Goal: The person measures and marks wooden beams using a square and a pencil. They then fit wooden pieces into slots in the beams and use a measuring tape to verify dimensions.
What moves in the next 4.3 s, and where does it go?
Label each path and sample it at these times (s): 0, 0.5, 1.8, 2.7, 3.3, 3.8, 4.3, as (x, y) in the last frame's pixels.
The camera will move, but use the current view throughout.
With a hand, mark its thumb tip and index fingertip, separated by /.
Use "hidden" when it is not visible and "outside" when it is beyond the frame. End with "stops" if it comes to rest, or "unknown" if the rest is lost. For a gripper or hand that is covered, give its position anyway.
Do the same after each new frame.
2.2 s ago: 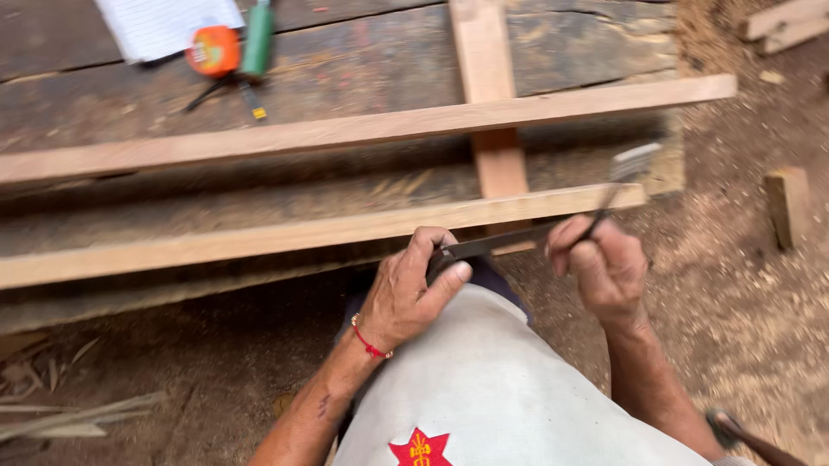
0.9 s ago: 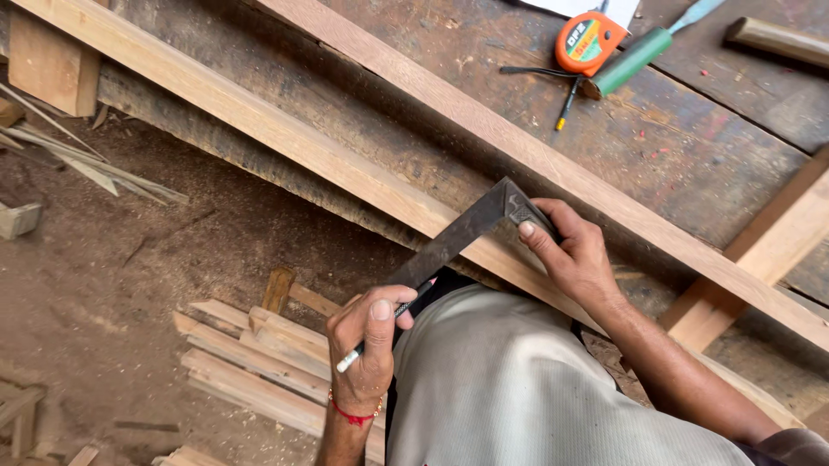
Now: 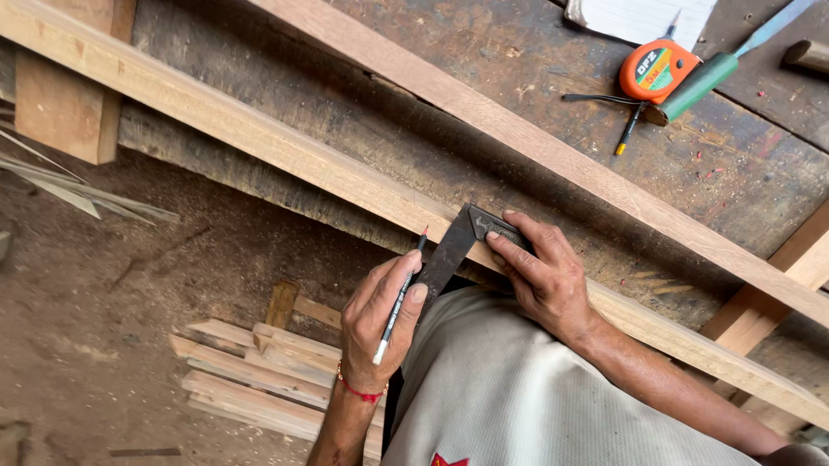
metal try square: (459, 242) (459, 238) (456, 240) (429, 235) stops
black pencil with white end: (400, 296) (405, 292) (394, 298) (368, 296) (371, 293) (372, 291) (376, 286)
left hand: (421, 289)/(411, 255) (426, 284)/(421, 250) (415, 282)/(419, 256) (387, 280)/(385, 252) (389, 278)/(388, 251) (390, 275)/(389, 249) (393, 271)/(393, 244)
right hand: (498, 259)/(492, 235) (504, 259)/(489, 233) (505, 258)/(482, 231) (469, 256)/(454, 228) (468, 258)/(451, 232) (467, 257)/(451, 231) (476, 258)/(450, 231)

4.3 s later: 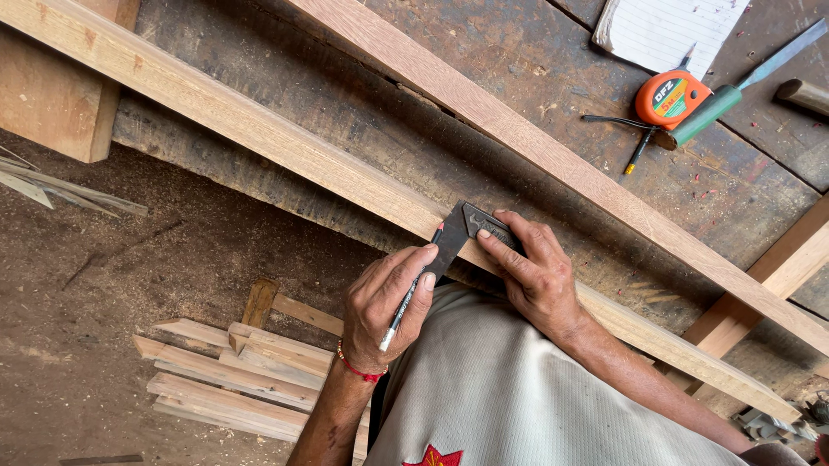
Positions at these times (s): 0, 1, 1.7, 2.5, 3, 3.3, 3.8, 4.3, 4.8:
metal try square: (453, 237) (462, 299) (326, 259) (146, 154) (7, 50) outside outside (0, 21) (6, 23)
black pencil with white end: (411, 290) (366, 403) (255, 451) (74, 416) outside outside outside outside outside
left hand: (430, 274)/(429, 246) (376, 385)/(374, 363) (252, 437)/(244, 414) (73, 402)/(64, 370) outside outside outside outside outside
right hand: (497, 261)/(480, 234) (514, 295)/(510, 277) (384, 260)/(366, 236) (187, 142)/(164, 107) (78, 52)/outside (56, 37)/outside (70, 48)/outside (99, 65)/outside (99, 65)/outside

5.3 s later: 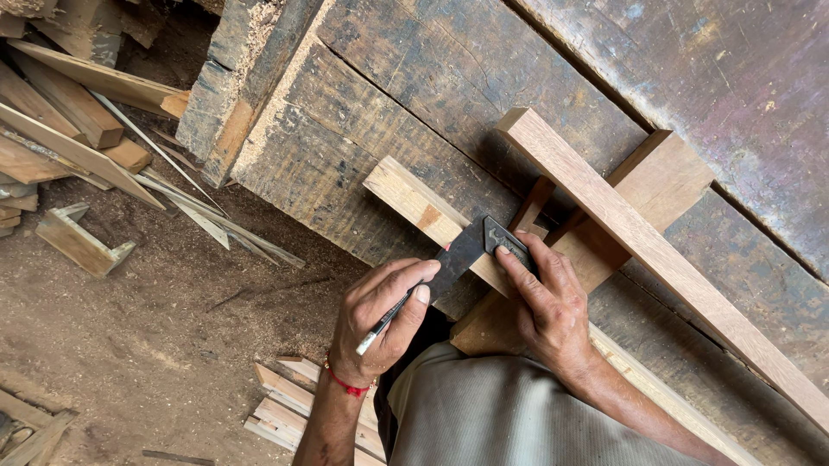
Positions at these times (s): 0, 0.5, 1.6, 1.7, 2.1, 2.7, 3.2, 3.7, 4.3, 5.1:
metal try square: (468, 246) (465, 246) (439, 233) (439, 234) (442, 230) (439, 240) (426, 299) (317, 386) (304, 370) (375, 365)
black pencil with white end: (398, 306) (385, 311) (386, 297) (386, 296) (386, 282) (363, 292) (408, 397) (341, 382) (324, 373) (380, 388)
long pale wooden beam: (728, 447) (728, 447) (728, 447) (728, 447) (728, 447) (728, 447) (728, 447) (728, 431) (675, 444) (608, 394)
long pinkish wooden beam: (797, 386) (797, 386) (797, 386) (797, 386) (797, 386) (797, 386) (797, 386) (797, 386) (797, 386) (713, 358)
left hand: (422, 290)/(428, 266) (404, 292)/(411, 274) (406, 280)/(404, 250) (405, 280)/(404, 249) (406, 268)/(409, 240) (383, 274)/(393, 257) (416, 407)/(430, 380) (357, 377)/(356, 376) (335, 352)/(337, 358) (367, 349)/(370, 361)
right hand: (525, 285)/(502, 249) (523, 282)/(502, 246) (486, 269)/(472, 236) (487, 269)/(473, 236) (488, 266)/(474, 233) (494, 266)/(480, 233) (504, 329)/(501, 318) (650, 425)/(713, 387) (649, 450)/(669, 427) (738, 395)/(735, 344)

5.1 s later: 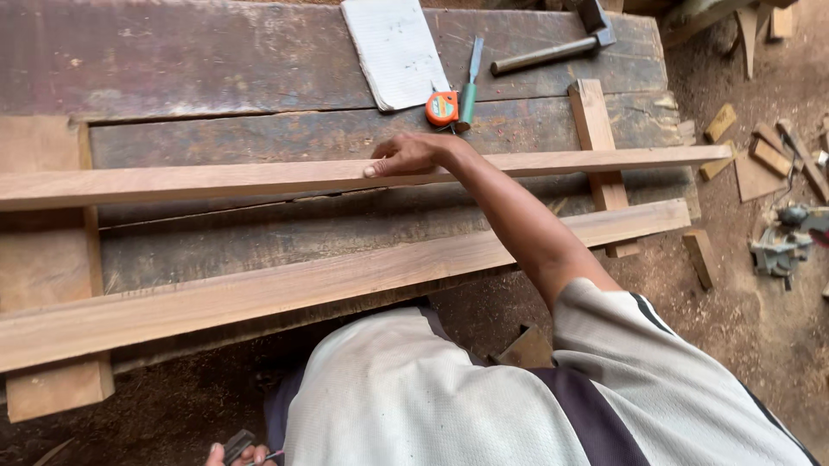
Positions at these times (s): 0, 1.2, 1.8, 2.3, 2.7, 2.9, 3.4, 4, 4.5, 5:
metal try square: (238, 445) outside outside (7, 437) outside outside outside outside stops
black pencil with white end: (266, 457) outside (168, 463) (91, 435) (3, 392) outside outside outside outside outside
long pinkish wooden beam: (382, 172) (325, 219) (356, 228) (331, 253) (323, 229) stops
left hand: (211, 441)/(232, 448) outside (144, 445)/(155, 445) (121, 411)/(84, 383) (20, 403)/outside outside/(15, 387) outside outside outside outside
right hand: (370, 173)/(375, 152) (382, 242)/(354, 181) (421, 259)/(398, 204) (315, 283)/(296, 246) (48, 404)/(17, 366) (15, 380)/(7, 336) (2, 358)/outside (21, 359)/(4, 324) (18, 362)/(3, 325) (12, 367)/outside

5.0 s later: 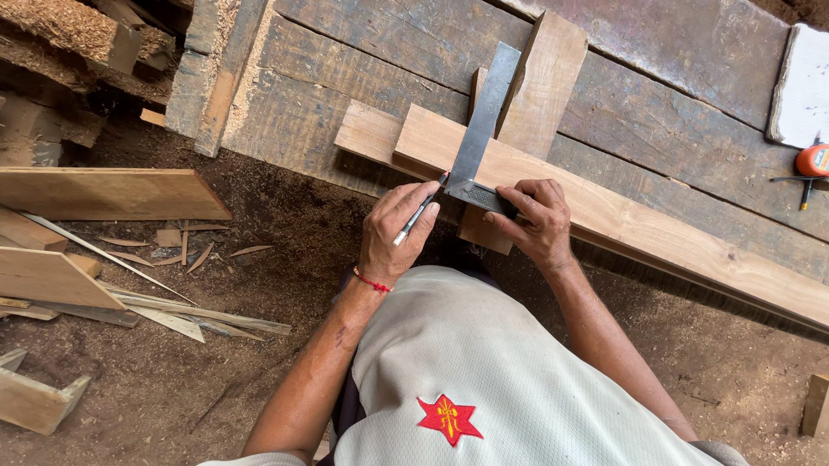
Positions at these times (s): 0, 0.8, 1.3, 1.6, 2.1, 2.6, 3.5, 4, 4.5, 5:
metal try square: (475, 138) (480, 128) (476, 136) (459, 133) (451, 132) (450, 134) (447, 140) (585, 212) (684, 291) (698, 273)
black pencil with white end: (420, 210) (448, 166) (392, 233) (389, 229) (390, 219) (397, 212) (384, 226) (551, 285) (683, 358) (690, 397)
left hand: (434, 206)/(433, 184) (458, 160)/(460, 142) (409, 223)/(411, 210) (402, 219)/(403, 203) (403, 210)/(403, 192) (410, 201)/(410, 183) (411, 217)/(412, 221) (579, 284)/(585, 269) (639, 338)/(686, 317) (638, 306)/(684, 302)
right hand: (487, 219)/(500, 190) (484, 219)/(498, 189) (487, 217)/(499, 188) (473, 213)/(484, 184) (464, 212)/(477, 184) (463, 215)/(475, 187) (465, 211)/(476, 183) (558, 300)/(553, 273) (669, 367)/(646, 361) (683, 380)/(670, 372)

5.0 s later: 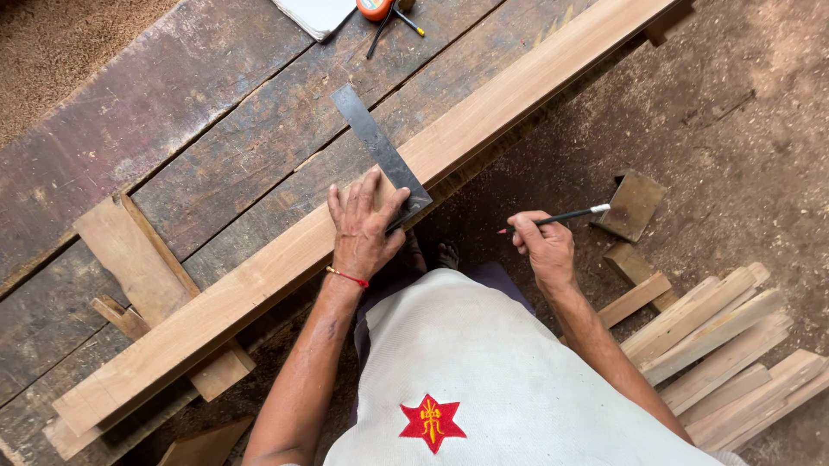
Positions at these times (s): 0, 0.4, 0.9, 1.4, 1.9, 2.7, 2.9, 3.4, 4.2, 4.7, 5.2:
metal try square: (390, 160) (387, 157) (384, 156) (381, 154) (381, 157) (392, 155) (404, 146) (409, 144) (405, 144) (404, 143) (402, 135)
black pencil with white end: (554, 219) (491, 211) (467, 203) (462, 204) (452, 209) (498, 230) (511, 236) (502, 230) (490, 206) (473, 187) (492, 180)
left hand: (398, 233)/(406, 193) (399, 236)/(404, 192) (393, 234)/(402, 190) (392, 235)/(400, 190) (391, 235)/(400, 189) (398, 231)/(407, 185) (412, 226)/(422, 179) (412, 221)/(423, 179) (411, 223)/(422, 178) stops
right hand: (523, 219)/(512, 222) (469, 202)/(461, 196) (445, 198)/(444, 187) (441, 198)/(439, 187) (429, 199)/(430, 186) (476, 227)/(475, 219) (489, 231)/(490, 223) (482, 225)/(483, 218) (472, 200)/(472, 191) (453, 180)/(454, 168) (468, 176)/(465, 173)

